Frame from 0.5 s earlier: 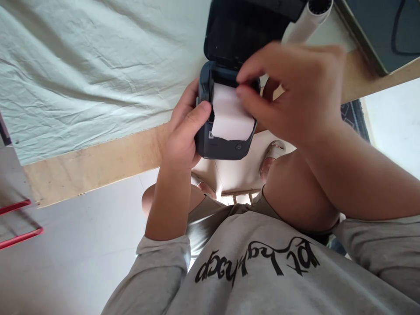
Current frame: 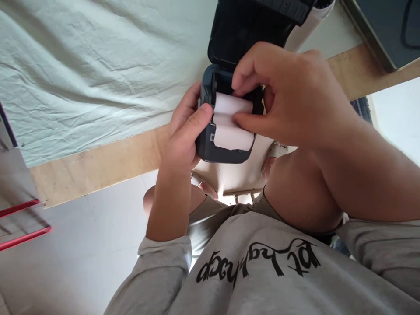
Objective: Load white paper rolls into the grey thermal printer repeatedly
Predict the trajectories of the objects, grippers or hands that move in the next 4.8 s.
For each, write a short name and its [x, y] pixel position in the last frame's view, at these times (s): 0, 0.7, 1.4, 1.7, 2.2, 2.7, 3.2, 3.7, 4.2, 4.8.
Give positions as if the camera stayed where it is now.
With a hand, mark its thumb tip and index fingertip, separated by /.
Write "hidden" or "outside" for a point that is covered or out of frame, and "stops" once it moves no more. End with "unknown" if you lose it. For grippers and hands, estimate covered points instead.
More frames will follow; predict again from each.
grey thermal printer: [230, 107] [225, 102] [224, 104] [225, 104] [224, 103] [227, 102] [224, 107] [221, 108] [225, 108] [225, 109]
white paper roll with narrow core: [233, 110] [300, 50] [272, 69] stops
white paper roll with wide black core: [310, 26] [310, 26] [310, 26] [314, 25] [322, 24] hidden [233, 92] [219, 111] hidden hidden
left hand: [208, 101]/[228, 89] [197, 95]/[210, 78] [197, 95]/[211, 79] [197, 97]/[212, 81] [199, 95]/[211, 80] [200, 93]/[213, 76] [201, 100]/[211, 78] [216, 116]/[213, 83] [220, 124]/[209, 77] [214, 113]/[214, 90]
right hand: [242, 118]/[239, 89] [276, 78]/[274, 51] [312, 50]/outside [302, 62]/outside [311, 52]/outside unknown

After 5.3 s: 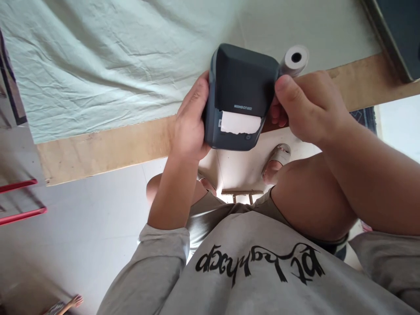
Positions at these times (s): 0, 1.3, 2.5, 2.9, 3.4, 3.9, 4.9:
grey thermal printer: [241, 98] [246, 96] [244, 90] [246, 91] [243, 93] stops
white paper roll with narrow core: [293, 63] [293, 63] [293, 63] [293, 63] [292, 65] [300, 69] [243, 88]
white paper roll with wide black core: hidden [249, 94] [384, 5] [376, 21] stops
left hand: [203, 77]/[228, 79] [222, 76]/[246, 76] [218, 74]/[237, 81] [219, 74]/[239, 79] [217, 78]/[238, 80] [217, 78]/[236, 75] [226, 92]/[231, 62]

